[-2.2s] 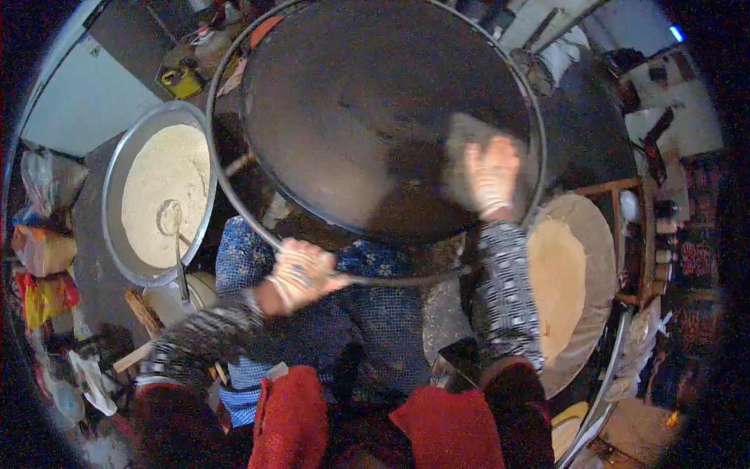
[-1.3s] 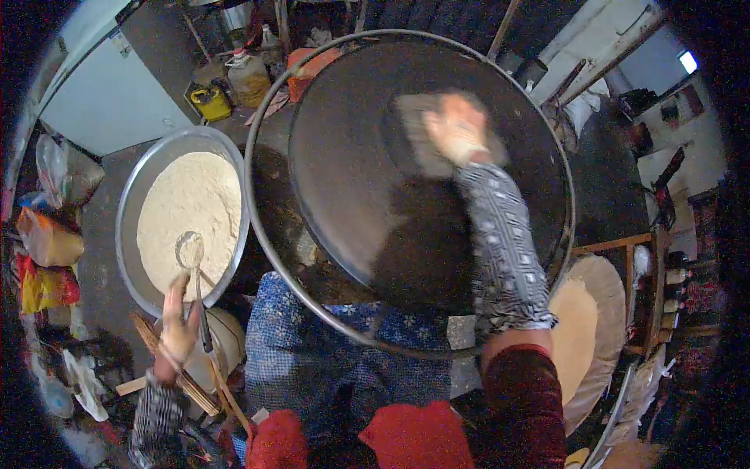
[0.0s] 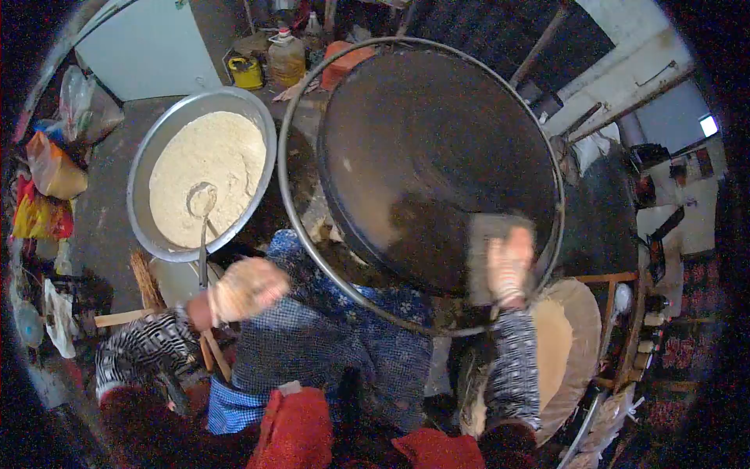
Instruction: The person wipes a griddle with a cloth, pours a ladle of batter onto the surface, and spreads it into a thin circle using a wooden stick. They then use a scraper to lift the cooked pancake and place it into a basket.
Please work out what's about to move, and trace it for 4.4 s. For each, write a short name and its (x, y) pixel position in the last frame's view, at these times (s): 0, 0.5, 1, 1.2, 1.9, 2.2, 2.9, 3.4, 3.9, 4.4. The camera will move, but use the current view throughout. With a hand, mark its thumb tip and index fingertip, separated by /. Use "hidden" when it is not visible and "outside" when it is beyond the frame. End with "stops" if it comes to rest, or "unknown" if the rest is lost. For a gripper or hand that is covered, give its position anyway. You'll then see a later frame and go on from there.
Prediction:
gray wiping cloth: (498, 256) (393, 136) (524, 234) (480, 179) (427, 372) hidden hidden hidden hidden hidden
long wooden spreading stick: (217, 352) (217, 352) (217, 352) (217, 352) (217, 352) (217, 352) (217, 352) (180, 335) (201, 310) (196, 317)
bundled straw brush: (150, 290) (150, 290) (150, 290) (150, 290) (150, 290) (150, 290) (150, 290) (150, 290) (151, 296) (177, 325)
left hand: (282, 296)/(283, 288) (213, 229)/(224, 225) (255, 190)/(267, 176) (250, 183)/(268, 167) (397, 405)/(398, 382) (439, 450)/(430, 443) (329, 445)/(335, 428) (232, 436)/(233, 427) (173, 313)/(147, 305) (196, 355)/(168, 333)
right hand: (493, 244)/(517, 227) (374, 122)/(395, 104) (524, 219)/(546, 218) (469, 159)/(491, 158) (381, 456)/(421, 403) (398, 444)/(421, 435) (450, 385)/(448, 375) (207, 366)/(191, 347) (213, 318)/(221, 311) (222, 341)/(231, 334)

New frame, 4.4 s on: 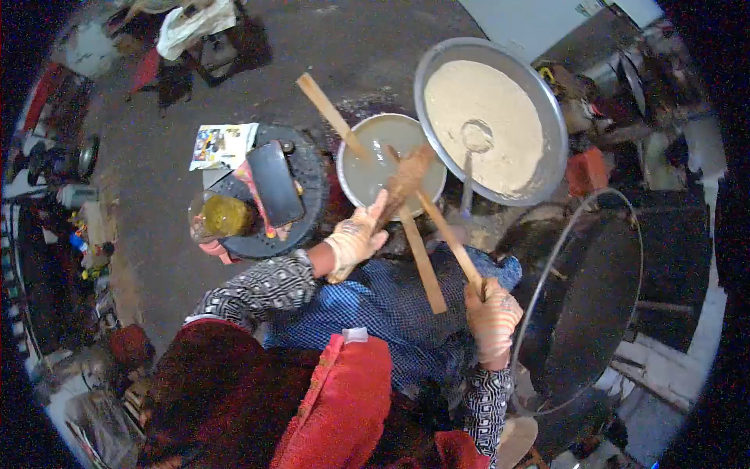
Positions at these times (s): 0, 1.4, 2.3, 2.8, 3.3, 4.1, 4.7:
metal ladle with blue handle: (470, 164) (477, 168) (513, 152) (498, 188) (478, 191) (600, 276) (566, 347)
long wooden spreading stick: (441, 225) (589, 270) (515, 425) (536, 428) (560, 375) (576, 382) (576, 395)
bundled straw brush: (394, 197) (384, 132) stops
left hand: (382, 237)/(378, 192) (484, 190)/(480, 197) (493, 159)/(508, 144) (486, 207)/(485, 204) (463, 213)/(465, 216) (578, 309)/(575, 284) (542, 317)/(558, 331)
right hand: (474, 282)/(484, 285) (525, 326)/(525, 327) (474, 420)/(468, 410) (485, 421)/(485, 415) (494, 388)/(492, 380) (526, 386)/(521, 386) (532, 396)/(531, 396)

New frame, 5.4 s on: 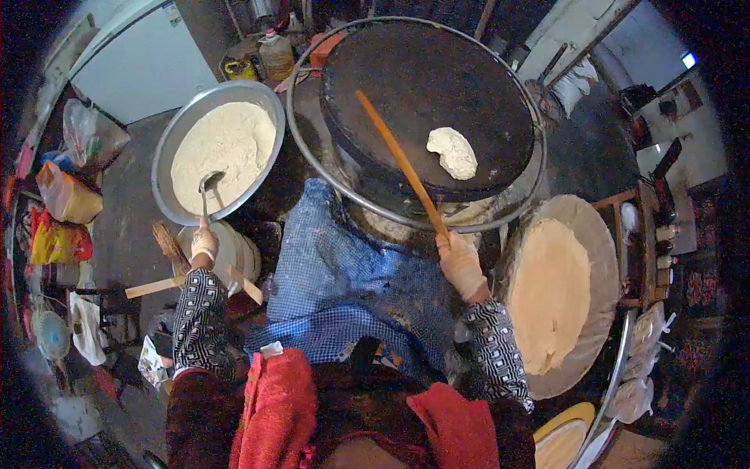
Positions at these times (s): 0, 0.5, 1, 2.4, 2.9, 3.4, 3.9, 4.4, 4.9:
long wooden spreading stick: (402, 162) (439, 151) (450, 150) (473, 151) (464, 158) (433, 158) (456, 147) (467, 148) (471, 150)
left hand: (211, 232)/(204, 217) (394, 237)/(385, 216) (399, 235)/(398, 210) (365, 219)/(365, 198) (341, 196)/(339, 176) (373, 226)/(373, 202) (359, 213)/(357, 196) (384, 235)/(378, 207) (364, 219)/(359, 193)
right hand: (440, 236)/(448, 239) (452, 215)/(459, 224) (467, 213)/(476, 219) (487, 209)/(496, 216) (476, 220)/(483, 226) (464, 222)/(474, 229) (475, 208)/(483, 213) (484, 211)/(490, 219) (485, 213)/(492, 221)

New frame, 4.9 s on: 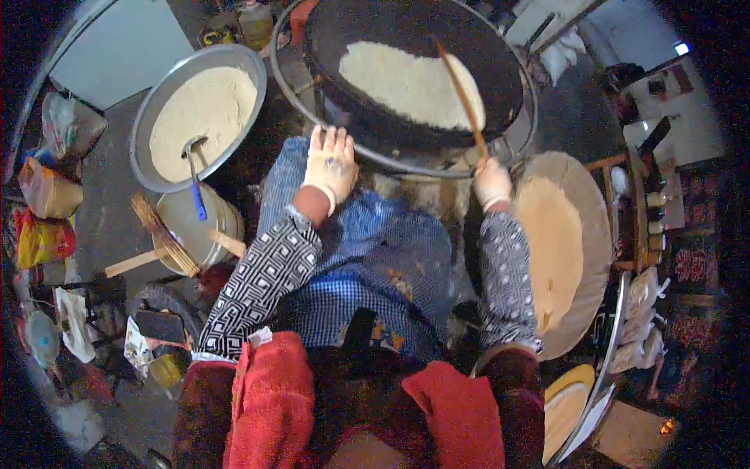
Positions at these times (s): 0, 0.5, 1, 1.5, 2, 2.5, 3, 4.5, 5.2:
round black griddle with metal ring: (416, 64) (415, 64) (408, 57) (405, 55) (403, 51) (398, 58) stops
long wooden spreading stick: (462, 96) (426, 98) (461, 89) (458, 96) (446, 82) (460, 89) (459, 99) (436, 90) (426, 96)
left hand: (353, 164)/(347, 136) (330, 142)/(323, 118) (363, 171)/(360, 144) (338, 149)/(335, 130) (332, 136)/(328, 117) (347, 157)/(348, 137) (328, 139)/(327, 123) (323, 140)/(322, 122) (348, 165)/(348, 141)
right hand: (479, 159)/(487, 168) (465, 162)/(476, 168) (480, 152)/(487, 158) (475, 160)/(484, 170) (474, 150)/(483, 157) (478, 148)/(486, 156) (474, 158)/(485, 165) (473, 154)/(481, 160) (461, 167)/(471, 174)

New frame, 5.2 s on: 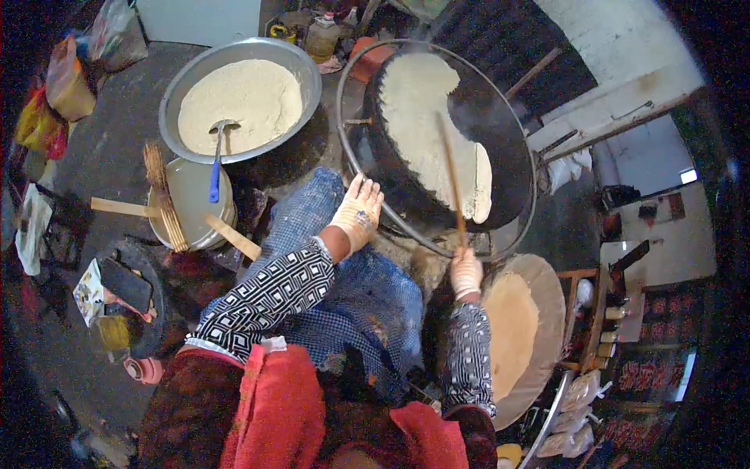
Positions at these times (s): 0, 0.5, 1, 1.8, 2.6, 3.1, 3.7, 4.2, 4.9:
round black griddle with metal ring: (450, 138) (452, 139) (451, 138) (445, 139) (446, 145) (464, 146) (458, 147) (456, 146) (445, 142)
long wooden spreading stick: (451, 178) (472, 174) (483, 183) (453, 169) (482, 195) (450, 180) (468, 179) (485, 187) (476, 177)
left hand: (372, 214)/(379, 192) (361, 192)/(365, 175) (380, 217)/(384, 199) (355, 178)/(357, 170) (367, 202)/(375, 183) (354, 188)/(362, 164) (381, 226)/(390, 207) (369, 205)/(374, 187) (356, 179)/(358, 161)
right hand: (458, 247)/(464, 256) (471, 236)/(477, 243) (476, 238)/(480, 246) (469, 240)/(475, 245) (475, 243)/(478, 251) (466, 246)/(470, 252) (477, 241)/(478, 250) (478, 240)/(483, 246) (472, 239)/(478, 243)

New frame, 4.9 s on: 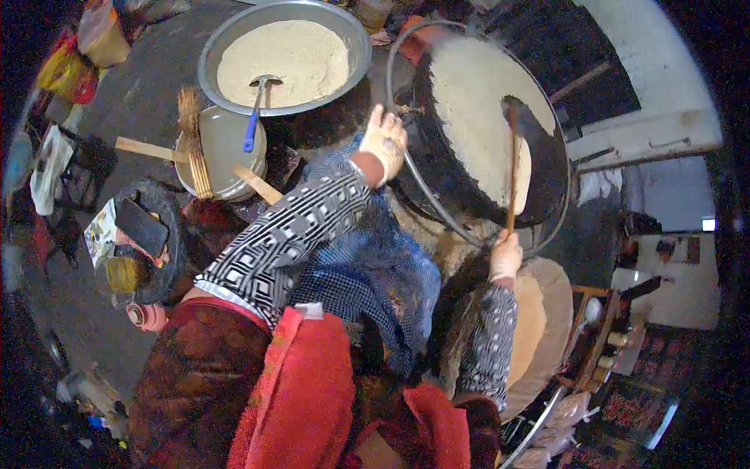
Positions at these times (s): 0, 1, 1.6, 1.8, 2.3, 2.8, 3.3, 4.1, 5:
round black griddle with metal ring: (492, 129) (498, 127) (505, 131) (501, 133) (498, 130) (518, 144) stops
long wooden spreading stick: (514, 170) (496, 168) (505, 175) (521, 180) (521, 183) (512, 179) (530, 185) stops
left hand: (398, 149)/(403, 132) (397, 160)/(404, 145) (413, 181)/(420, 159) (416, 199)/(425, 177) (405, 173)/(413, 156) (390, 149)/(402, 129) (408, 185)/(419, 161) (390, 143)/(399, 119) (394, 162)/(406, 137)

